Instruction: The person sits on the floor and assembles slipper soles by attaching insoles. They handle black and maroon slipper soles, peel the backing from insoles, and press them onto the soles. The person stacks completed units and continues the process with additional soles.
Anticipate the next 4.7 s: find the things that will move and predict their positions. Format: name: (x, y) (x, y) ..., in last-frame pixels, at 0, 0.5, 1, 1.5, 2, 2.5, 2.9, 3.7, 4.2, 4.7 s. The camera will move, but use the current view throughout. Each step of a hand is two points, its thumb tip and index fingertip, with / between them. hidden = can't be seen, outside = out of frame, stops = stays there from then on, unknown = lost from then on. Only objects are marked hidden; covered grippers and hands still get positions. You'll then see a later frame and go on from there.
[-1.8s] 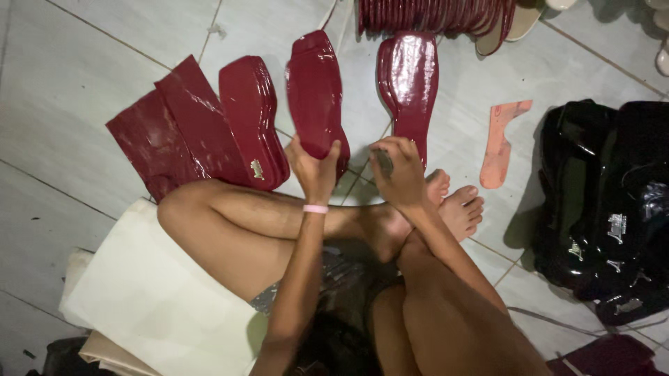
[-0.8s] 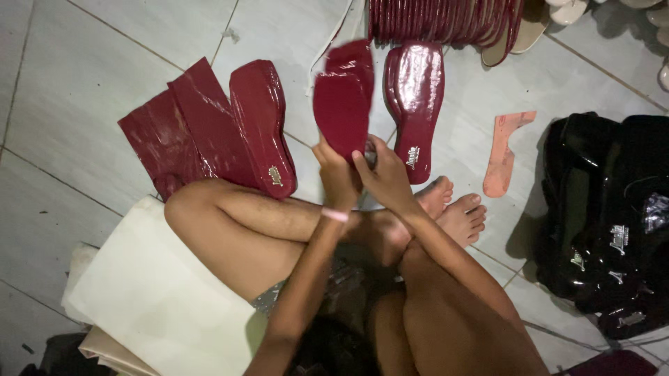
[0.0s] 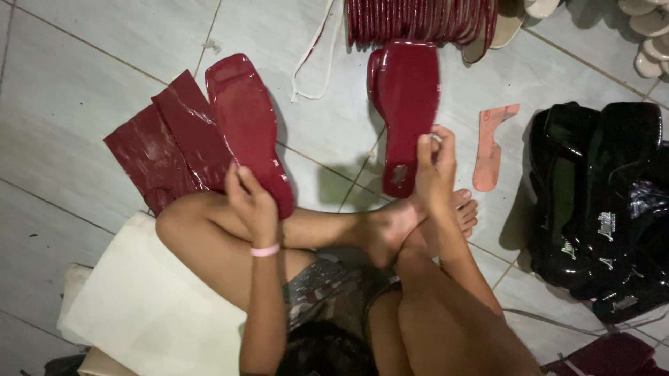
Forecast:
glossy maroon insole: (249, 131) (235, 119) (234, 130) stops
bunch of maroon insoles: (385, 21) (385, 21) (393, 4) outside outside (311, 55) (333, 136) stops
glossy maroon insole: hidden hidden hidden hidden hidden hidden hidden (330, 129) (317, 129) (387, 134)
left hand: (245, 169)/(236, 161) (279, 153)/(209, 143) (414, 10)/outside outside outside (289, 100)/(284, 88) (331, 178)/(311, 151) (320, 176)/(277, 151) (340, 178)/(300, 154) (396, 197)/(355, 158)
right hand: (421, 138)/(426, 130) (394, 146)/(427, 114) (409, 138)/(431, 119) (408, 143)/(431, 124) (409, 146)/(428, 127) (411, 144)/(432, 127) (380, 166)/(390, 144) (388, 164)/(392, 151) (390, 167)/(393, 156) (406, 173)/(414, 145)

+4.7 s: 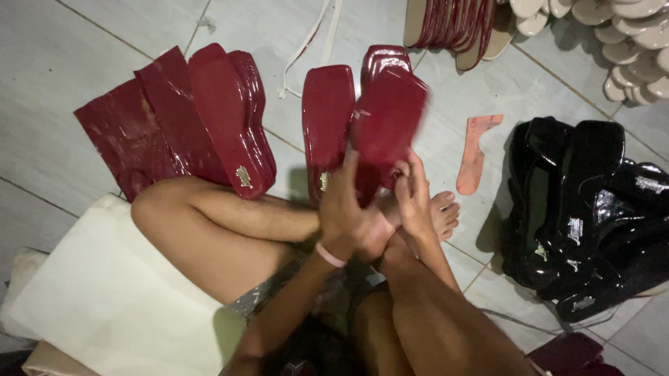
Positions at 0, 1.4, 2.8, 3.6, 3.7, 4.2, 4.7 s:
glossy maroon insole: hidden hidden (281, 128) (229, 137) stops
glossy maroon insole: hidden hidden hidden (322, 132) (324, 131) (402, 130) (394, 137)
left hand: (389, 197)/(353, 156) (332, 176)/(295, 145) (308, 177)/(258, 154) (344, 170)/(308, 141) (344, 170)/(308, 140) (399, 214)/(374, 174) (334, 168)/(289, 145)
right hand: (399, 175)/(406, 148) (403, 149)/(420, 129) (409, 134)/(429, 112) (392, 152)/(398, 141) (392, 154)/(397, 142) (406, 143)/(413, 126) (412, 142)/(430, 121)

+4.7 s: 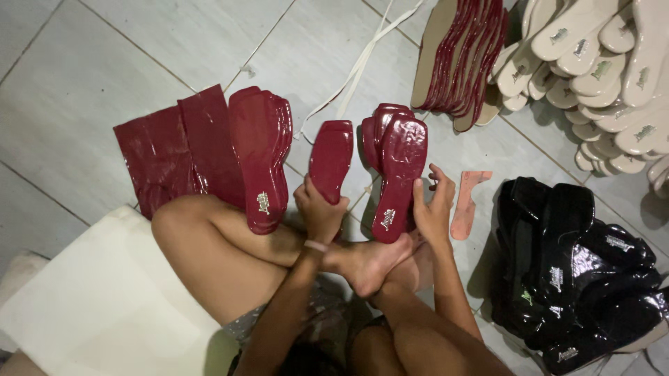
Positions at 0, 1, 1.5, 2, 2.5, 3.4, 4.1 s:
glossy maroon insole: (330, 165) (264, 159) stops
stack of maroon insoles: (393, 169) (368, 164) (373, 150) (383, 178) (373, 162) (388, 159) (388, 159)
bunch of tan-backed maroon insoles: (460, 63) (460, 63) (460, 63) (460, 63) (460, 63) (480, 35) (486, 133)
left hand: (342, 198)/(305, 173) (266, 188)/(228, 180) (355, 137)/(338, 107) (398, 214)/(379, 133) (331, 197)/(320, 179) (500, 89)/(449, 36) (478, 167)/(433, 134)
right hand: (416, 182)/(433, 165) (352, 197)/(396, 150) (365, 192)/(408, 146) (357, 199)/(404, 152) (362, 190)/(404, 150) (449, 113)/(475, 90) (452, 203)/(478, 159)

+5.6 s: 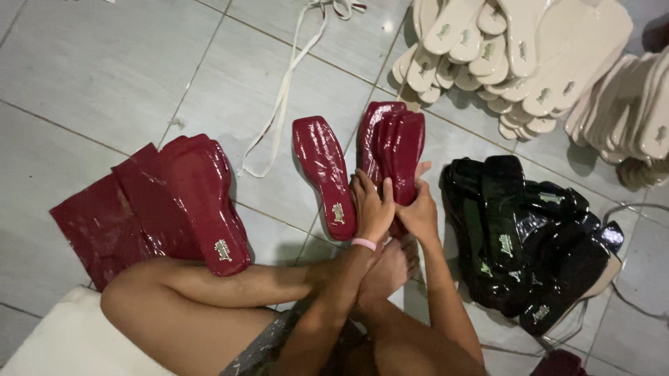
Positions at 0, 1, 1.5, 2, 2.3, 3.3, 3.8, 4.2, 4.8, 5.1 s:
bunch of tan-backed maroon insoles: (393, 157) (373, 153) stops
glossy maroon insole: (406, 155) (260, 192) (194, 207) (197, 206) hidden hidden hidden hidden hidden hidden
glossy maroon insole: hidden (389, 161) (394, 156) (330, 182) (326, 178) hidden hidden hidden hidden hidden
glossy maroon insole: hidden hidden hidden hidden (240, 200) (192, 206) (205, 204) stops
glossy maroon insole: hidden hidden hidden hidden hidden hidden (387, 145) (406, 142) (418, 143) (323, 164)
glossy maroon insole: hidden hidden hidden hidden hidden hidden hidden hidden (389, 129) (284, 155)
left hand: (389, 181)/(360, 168) (268, 216)/(231, 200) (228, 230)/(167, 221) (229, 225)/(175, 217) (278, 240)/(222, 216) (241, 228)/(165, 212) (229, 235)/(180, 225) (301, 241)/(272, 220) (346, 240)/(323, 215) (319, 209)/(303, 191)
right hand: (389, 199)/(413, 179) (377, 205)/(411, 169) (378, 192)/(410, 163) (329, 213)/(356, 178) (334, 221)/(340, 192) (359, 169)/(382, 149) (367, 183)/(399, 158) (379, 178)/(410, 163) (381, 197)/(419, 174) (351, 239)/(360, 195)

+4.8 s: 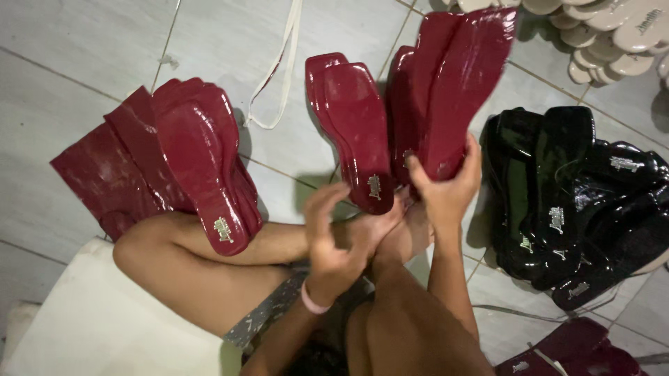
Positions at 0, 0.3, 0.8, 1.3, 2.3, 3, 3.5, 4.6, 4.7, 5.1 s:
bunch of tan-backed maroon insoles: (402, 110) (402, 110) (402, 110) (402, 110) (402, 110) (400, 107) (499, 112) (386, 149) (378, 154) (379, 152)
glossy maroon insole: (465, 92) (343, 120) (360, 148) (389, 125) (353, 140) (353, 140) (353, 140) hidden hidden hidden
glossy maroon insole: (431, 73) (295, 110) (330, 128) (210, 161) (200, 157) (200, 168) stops
glossy maroon insole: hidden hidden hidden hidden hidden hidden (502, 85) (363, 125) (350, 131) (350, 127)
glossy maroon insole: hidden hidden hidden hidden hidden hidden (515, 119) (404, 154) (396, 160) (399, 155)
flat orange template piece: (450, 154) (450, 154) (450, 154) (450, 154) hidden (448, 157) hidden (423, 154) stops
left hand: (369, 219)/(342, 189) (337, 177)/(318, 153) (330, 179)/(319, 165) (210, 201)/(186, 189) (224, 192)/(163, 186) (317, 220)/(296, 204) (344, 228)/(329, 213) (360, 162)/(347, 146) (358, 163)/(348, 143) (348, 152)/(361, 134)
right hand: (411, 160)/(462, 132) (374, 214)/(387, 160) (369, 187)/(370, 184) (410, 153)/(423, 123) (393, 134)/(453, 107) (381, 146)/(424, 115) (454, 136)/(478, 113) (405, 181)/(405, 156) (399, 183)/(398, 156) (406, 183)/(413, 150)

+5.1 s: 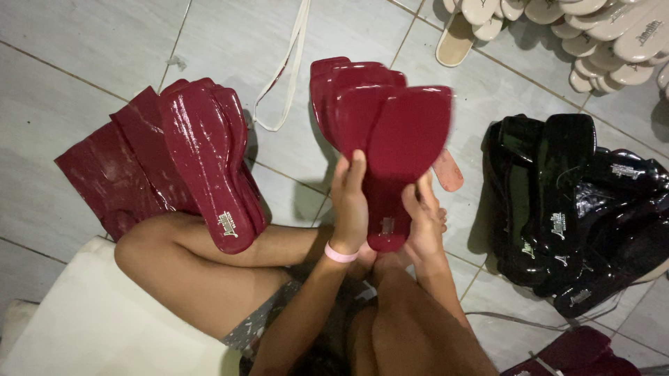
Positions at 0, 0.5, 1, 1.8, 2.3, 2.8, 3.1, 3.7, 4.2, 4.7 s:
stack of maroon insoles: (326, 102) (326, 102) (326, 102) (326, 102) (346, 142) (319, 144) (353, 129) (361, 110) (370, 119) (378, 92)
glossy maroon insole: (355, 131) (360, 152) (359, 154) (355, 159) hidden hidden hidden hidden hidden hidden
glossy maroon insole: (403, 159) (467, 152) (366, 168) (206, 185) stops
left hand: (353, 154)/(366, 138) (357, 150)/(328, 135) (324, 207)/(312, 179) (297, 226)/(276, 193) (365, 183)/(324, 144) (341, 180)/(291, 153) (345, 158)/(303, 136) (357, 142)/(306, 108) (365, 179)/(298, 123) (359, 117)/(310, 82)
right hand: (409, 187)/(417, 154) (459, 177)/(453, 159) (378, 200)/(384, 199) (435, 152)/(456, 133) (384, 142)/(370, 135) (341, 150)/(365, 129) (356, 152)/(400, 108) (373, 137)/(405, 104) (379, 149)/(420, 102) (408, 113)/(431, 98)

